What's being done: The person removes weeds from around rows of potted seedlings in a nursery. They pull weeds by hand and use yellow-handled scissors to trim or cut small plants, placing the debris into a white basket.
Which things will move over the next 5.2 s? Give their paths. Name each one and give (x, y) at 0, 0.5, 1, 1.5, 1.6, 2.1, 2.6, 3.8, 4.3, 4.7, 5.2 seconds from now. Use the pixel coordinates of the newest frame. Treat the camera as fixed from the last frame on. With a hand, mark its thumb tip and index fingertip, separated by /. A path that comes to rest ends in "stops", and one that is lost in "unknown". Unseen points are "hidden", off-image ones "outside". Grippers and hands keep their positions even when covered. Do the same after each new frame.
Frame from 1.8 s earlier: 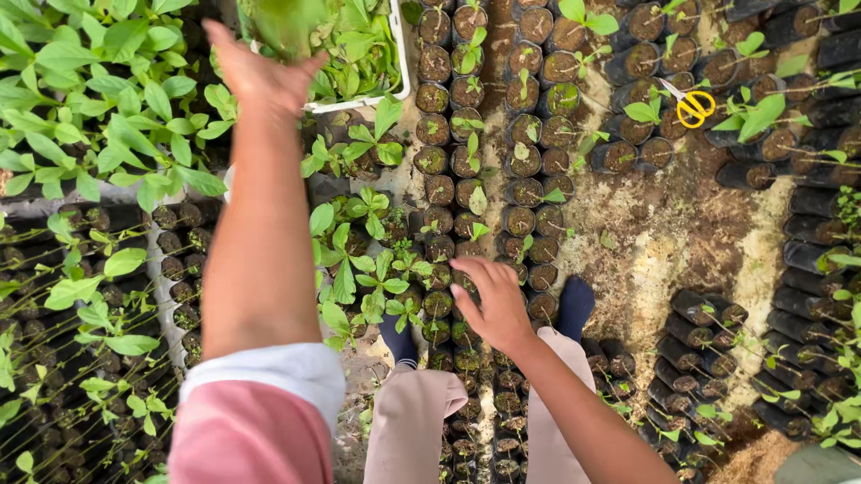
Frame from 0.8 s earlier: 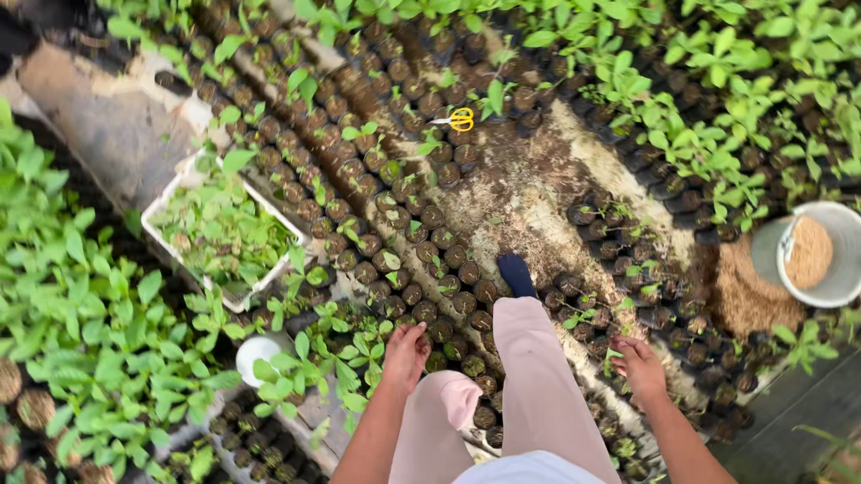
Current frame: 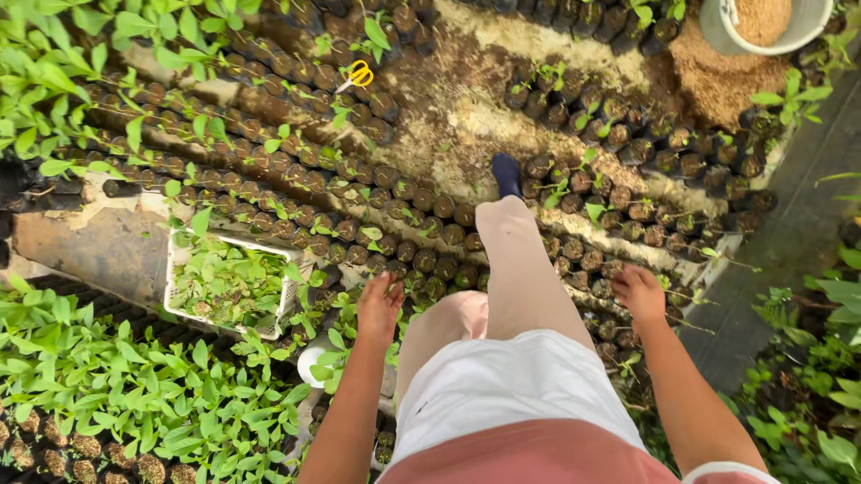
left hand: (381, 276)/(386, 277) (440, 109)/(447, 111) (423, 43)/(430, 44) (355, 36)/(363, 40) (354, 16)/(362, 23) outside outside/(407, 7) outside/(409, 9) (418, 23)/(415, 33) (418, 42)/(417, 59) (428, 37)/(417, 41)
right hand: (627, 267)/(623, 263) (648, 133)/(638, 131) (690, 23)/(676, 24) outside outside outside/(451, 0) (500, 61)/(495, 65) (458, 36)/(456, 41) (475, 58)/(473, 61) (483, 73)/(481, 75) (483, 87)/(485, 89)

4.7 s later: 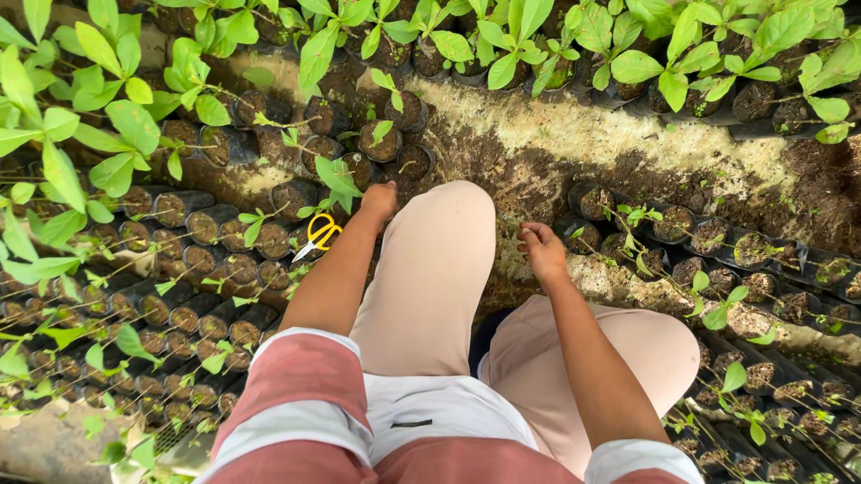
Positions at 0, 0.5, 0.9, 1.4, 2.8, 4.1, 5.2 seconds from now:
black polybag of soil with a bare stem: (414, 163) (414, 162) (438, 143) (554, 185) (556, 193) stops
black polybag with a thin seedling: (405, 112) (405, 112) (405, 112) (405, 112) (400, 109) (545, 228) (545, 228)
black polybag with a single-leaf seedling: (379, 140) (379, 140) (379, 140) (379, 140) (379, 140) (385, 146) (512, 178)
left hand: (401, 169)/(403, 187) (414, 150)/(397, 149) (435, 130)/(429, 141) (536, 178)/(521, 185) (371, 121)/(390, 127) (378, 124)/(386, 120) (515, 155)/(517, 156)
right hand: (519, 220)/(514, 213) (517, 223)/(518, 217) (510, 221)/(513, 216) (507, 239)/(510, 234) (400, 109)/(423, 117) (558, 240)/(552, 247) (569, 240)/(576, 240)

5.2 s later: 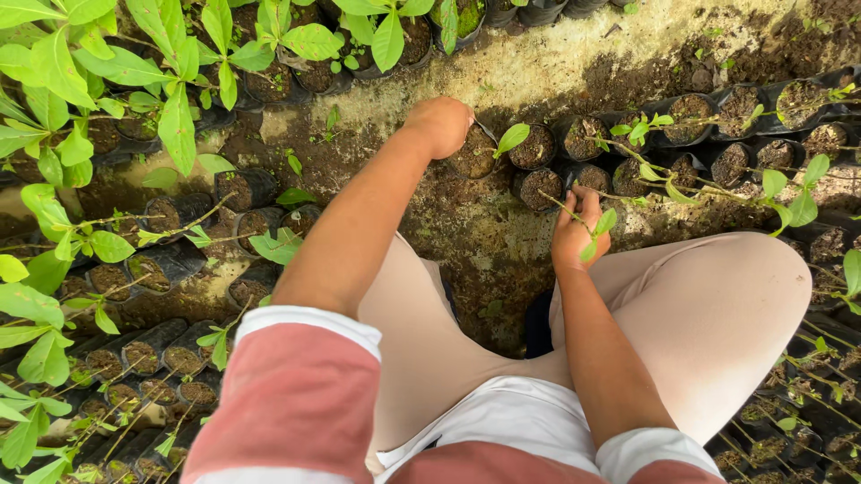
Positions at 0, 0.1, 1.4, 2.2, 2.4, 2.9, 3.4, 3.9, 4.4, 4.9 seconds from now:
black polybag with a broad-leaved seedling: (301, 223) (301, 223) (301, 223) (301, 223) (301, 229) (372, 197) (451, 184) (482, 215) (494, 204) (489, 203)
small bunch of broad green leaves: (277, 246) (277, 246) (277, 246) (277, 246) (277, 246) (335, 210) (406, 185) (424, 197) (439, 197) (453, 192)
left hand: (465, 124)/(469, 124) (465, 129)/(470, 130) (290, 212)/(283, 208) (229, 229)/(230, 217) (213, 257)/(196, 242) (260, 210)/(255, 195) (449, 190)/(421, 134) (430, 193)/(416, 191) (442, 195)/(428, 195) (455, 190)/(442, 187)
right hand: (571, 190)/(579, 185) (572, 189)/(578, 187) (452, 209)/(452, 205) (332, 221)/(346, 210) (317, 221)/(337, 209) (394, 193)/(410, 202) (485, 186)/(490, 200) (502, 219)/(508, 236) (509, 207)/(511, 215) (510, 207)/(510, 194)

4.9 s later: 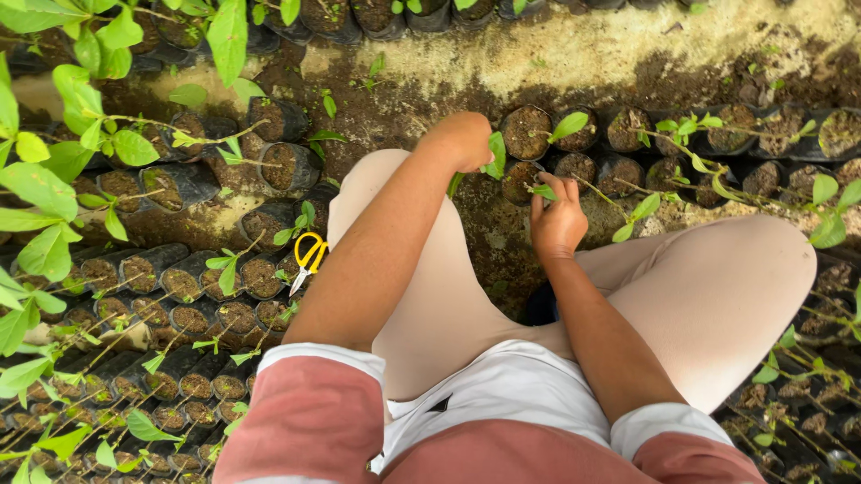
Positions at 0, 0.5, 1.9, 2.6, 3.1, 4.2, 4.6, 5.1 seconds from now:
black polybag with a small-leaved seedling: (287, 167) (287, 167) (287, 167) (293, 160) (293, 160) (454, 182) (478, 181) (483, 179)
black polybag of dark soil: (276, 120) (276, 120) (276, 120) (276, 120) (277, 114) (477, 129) stops
small bunch of broad green leaves: (494, 156) (497, 101) hidden hidden hidden hidden hidden hidden
left hand: (489, 160)/(475, 155) (504, 110)/(514, 97) (276, 180)/(282, 185) (264, 163)/(258, 171) (276, 163)/(270, 162) (430, 180)/(435, 170) (459, 185)/(462, 170) (459, 153)/(458, 168)
right hand: (539, 188)/(541, 174) (564, 185)/(565, 181) (344, 104)/(318, 74) (320, 149)/(316, 131) (299, 101)/(317, 116) (486, 110)/(505, 108) (494, 125)/(505, 121) (487, 117)/(478, 114)

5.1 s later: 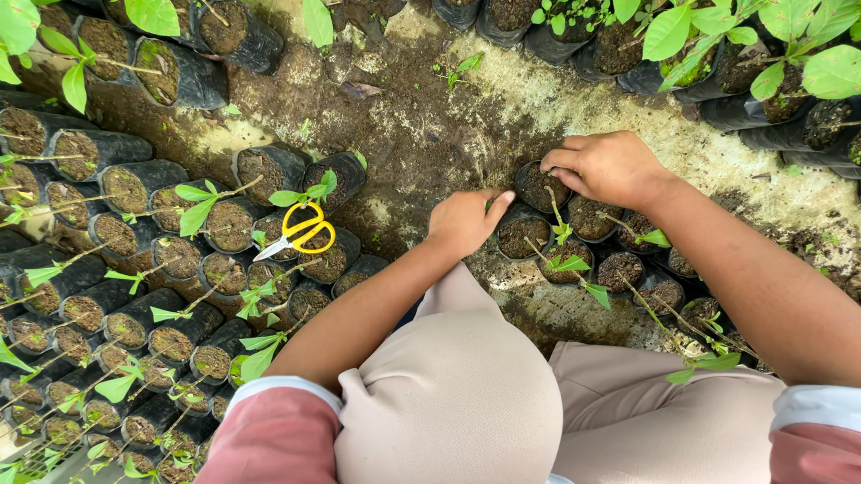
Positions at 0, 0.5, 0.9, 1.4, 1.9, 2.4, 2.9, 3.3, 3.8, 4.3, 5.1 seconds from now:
small bunch of broad green leaves: hidden hidden hidden hidden (416, 173) (347, 284) outside outside outside hidden hidden
tiny green weed sprig: (550, 172) (571, 155) (572, 109) hidden hidden hidden hidden hidden hidden hidden hidden
left hand: (512, 197)/(498, 208) (530, 187)/(519, 196) (515, 170)/(513, 198) (399, 132)/(427, 133) (408, 88)/(429, 85) (485, 193)/(570, 210) unknown
right hand: (559, 175)/(550, 166) (561, 163)/(562, 151) (552, 129)/(555, 120) (385, 190)/(381, 164) (402, 144)/(388, 123) (332, 466)/(279, 369) unknown

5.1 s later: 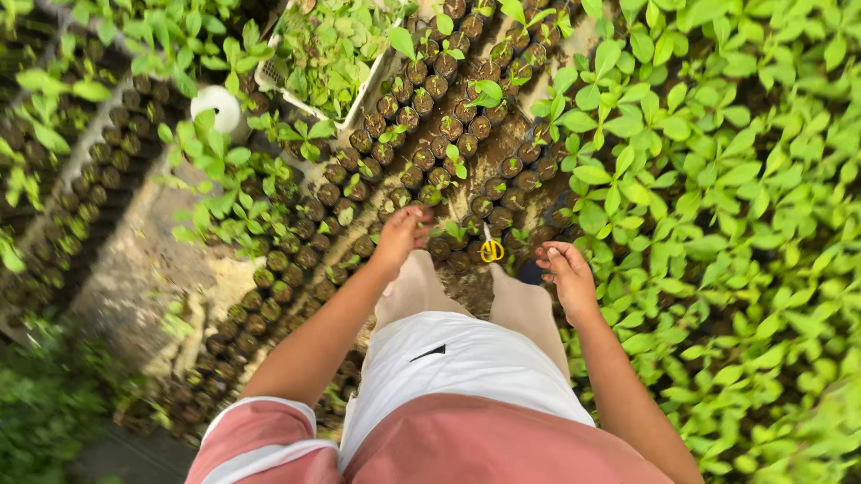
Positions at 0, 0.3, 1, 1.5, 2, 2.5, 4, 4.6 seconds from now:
left hand: (419, 209)/(427, 207) (454, 230)/(459, 221) (463, 363)/(466, 348) (442, 368)/(450, 356) (455, 400)/(453, 389) (505, 337)/(506, 329) (393, 305)/(377, 295) (392, 297)/(386, 300)
right hand: (550, 247)/(543, 243) (616, 236)/(605, 234) (530, 277)/(515, 262) (502, 300)/(495, 298) (485, 281)/(481, 281) (478, 284)/(477, 284) (395, 297)/(390, 299) (385, 300)/(381, 298)

